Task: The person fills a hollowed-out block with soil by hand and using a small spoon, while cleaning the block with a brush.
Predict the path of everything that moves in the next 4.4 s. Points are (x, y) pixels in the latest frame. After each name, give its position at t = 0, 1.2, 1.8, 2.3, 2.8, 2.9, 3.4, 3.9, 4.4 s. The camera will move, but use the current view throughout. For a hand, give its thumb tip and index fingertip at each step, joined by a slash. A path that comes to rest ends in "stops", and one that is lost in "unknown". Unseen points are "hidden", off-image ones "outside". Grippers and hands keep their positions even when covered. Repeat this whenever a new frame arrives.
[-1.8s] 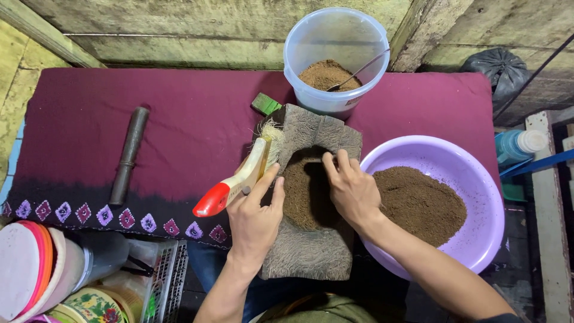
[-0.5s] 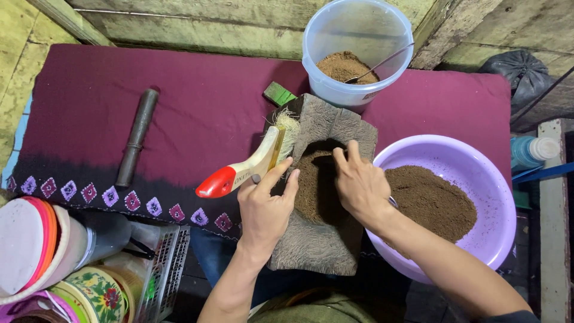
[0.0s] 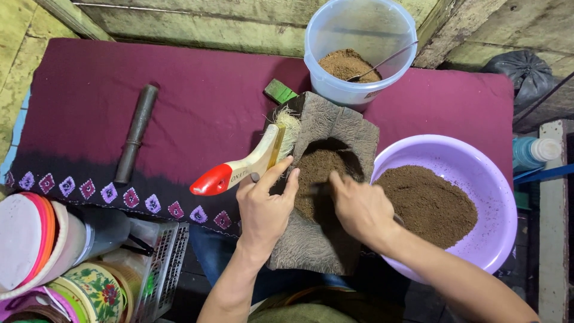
small metal spoon: (395, 217) (348, 165) (367, 219) (350, 163) (362, 200) (365, 206) (360, 166) (387, 220) (355, 163)
right hand: (346, 193)/(336, 184) (339, 163)/(333, 157) (346, 213)/(338, 208) (340, 155)/(336, 147) (346, 197)/(338, 188) (347, 203)/(339, 197) (353, 161)/(349, 153) (364, 210)/(359, 204) (345, 160)/(338, 150)

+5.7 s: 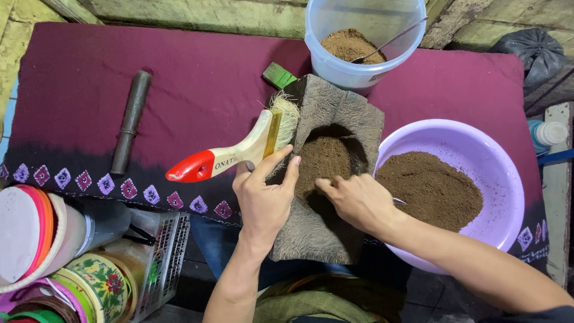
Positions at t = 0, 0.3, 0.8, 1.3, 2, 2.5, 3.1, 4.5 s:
paintbrush with red-tipped handle: (245, 150) (246, 153) (247, 153) (251, 154) (360, 209) (366, 202) (446, 175) (473, 149)
small metal spoon: (362, 192) (392, 181) (389, 188) (374, 192) (416, 182) (461, 189) (477, 209) (500, 192)
left hand: (298, 157)/(293, 144) (301, 158)/(296, 148) (301, 159)/(296, 150) (299, 163)/(295, 153) (322, 230)/(325, 243) (333, 212)/(341, 215) (407, 211)/(409, 197) (438, 182)/(438, 164)
right hand: (338, 193)/(329, 187) (363, 175)/(359, 169) (356, 187)/(359, 185) (334, 199)/(353, 202) (411, 184)/(417, 194) (459, 197)/(461, 202) (487, 223)/(486, 213) (506, 208)/(502, 197)

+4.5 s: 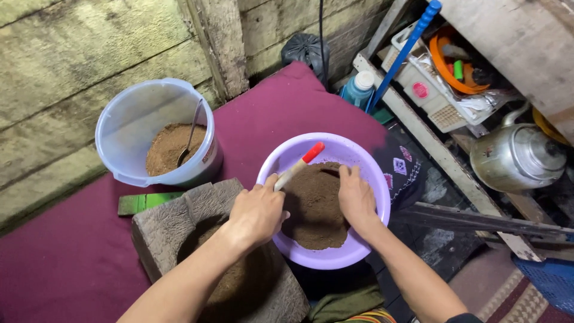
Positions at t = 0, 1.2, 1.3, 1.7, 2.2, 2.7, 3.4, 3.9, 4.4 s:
paintbrush with red-tipped handle: (289, 174) (261, 149) (256, 148) (265, 156) (269, 160) (272, 163) (271, 163) (264, 154) (263, 157)
small metal spoon: (339, 174) (302, 185) (305, 184) (317, 176) (331, 167) (325, 183) (315, 207) (315, 188) (322, 229)
left hand: (287, 217)/(279, 200) (243, 194)/(258, 182) (239, 193)/(256, 182) (242, 195)/(250, 185) (251, 199)/(252, 190) (258, 199)/(254, 192) (259, 201)/(257, 195) (260, 195)/(255, 186) (253, 197)/(248, 184)
right hand: (351, 182)/(343, 176) (308, 188)/(303, 187) (319, 205)/(308, 204) (333, 182)/(326, 177) (347, 182)/(341, 171) (356, 203)/(351, 200) (331, 216)/(322, 206) (327, 195)/(318, 191) (333, 235)/(323, 225)

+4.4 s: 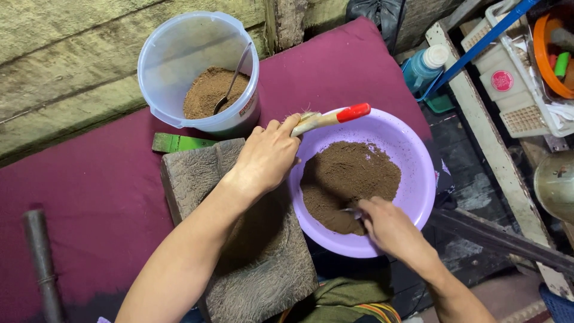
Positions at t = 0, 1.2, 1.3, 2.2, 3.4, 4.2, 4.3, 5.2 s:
paintbrush with red-tipped handle: (316, 122) (315, 124) (315, 125) (316, 123) (298, 111) (303, 124) stops
small metal spoon: (357, 213) (369, 150) (368, 149) (367, 148) (367, 157) (364, 159) stops
left hand: (296, 164)/(293, 148) (297, 164)/(295, 148) (297, 164)/(294, 149) (298, 163)/(296, 149) (322, 140)/(320, 137) (314, 162)/(314, 160) (315, 164)/(314, 162) (318, 160)/(315, 153)
right hand: (369, 221)/(359, 209) (386, 151)/(376, 152) (386, 151)/(375, 153) (383, 163)/(373, 158) (378, 162)/(375, 154) (377, 171)/(369, 161) (382, 170)/(372, 156) (373, 173)/(368, 160)

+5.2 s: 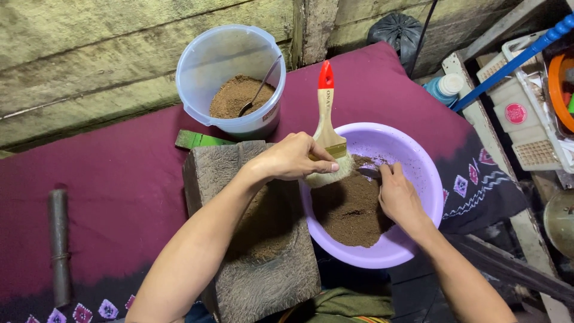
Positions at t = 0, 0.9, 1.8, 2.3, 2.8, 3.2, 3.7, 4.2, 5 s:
paintbrush with red-tipped handle: (326, 133) (305, 135) (310, 134) (281, 120) (284, 136) (271, 152) (261, 145) (256, 137) (213, 145)
small metal spoon: (376, 174) (369, 174) (370, 167) (367, 170) (366, 168) (363, 172) (358, 176) (348, 180) (347, 180)
left hand: (339, 169)/(336, 162) (320, 167)/(320, 166) (319, 171)/(320, 170) (303, 138)/(305, 142) (307, 188)/(309, 172) (295, 200)/(298, 187) (287, 189)/(286, 179) (284, 180)/(284, 170) (252, 174)/(250, 163)
right hand: (387, 189)/(383, 177) (375, 177)/(376, 170) (371, 175)/(374, 166) (372, 177)/(372, 166) (374, 174)/(372, 167) (370, 178)/(369, 170) (366, 181)/(363, 175) (355, 184)/(353, 177) (355, 184)/(352, 177)

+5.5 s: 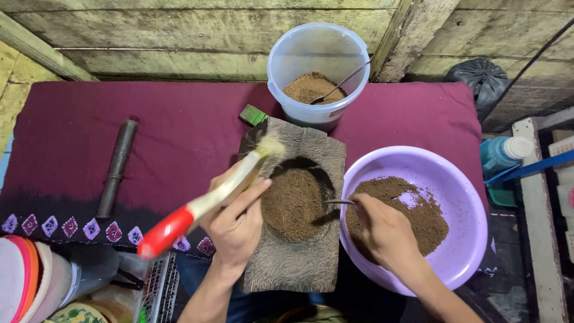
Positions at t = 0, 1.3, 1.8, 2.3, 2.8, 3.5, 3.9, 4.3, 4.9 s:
paintbrush with red-tipped handle: (226, 187) (209, 199) (203, 200) (205, 199) (205, 199) (202, 195) stops
hollowed-out wooden block: (291, 203) (281, 197) (281, 197) (285, 197) stops
small metal spoon: (346, 202) (337, 214) (341, 219) (321, 204) (328, 207) (333, 218) (322, 197) (325, 194) (327, 205)
left hand: (263, 181)/(267, 182) (253, 200)/(243, 191) (253, 201)/(240, 189) (256, 201)/(246, 195) (256, 200)/(247, 197) (260, 201)/(247, 194) stops
right hand: (357, 211)/(353, 201) (318, 201)/(311, 195) (321, 211)/(317, 205) (298, 200)/(304, 184) (321, 192)/(318, 185) (318, 210)/(311, 202) (321, 192)/(316, 186) (316, 185)/(318, 179) (322, 194)/(315, 187)

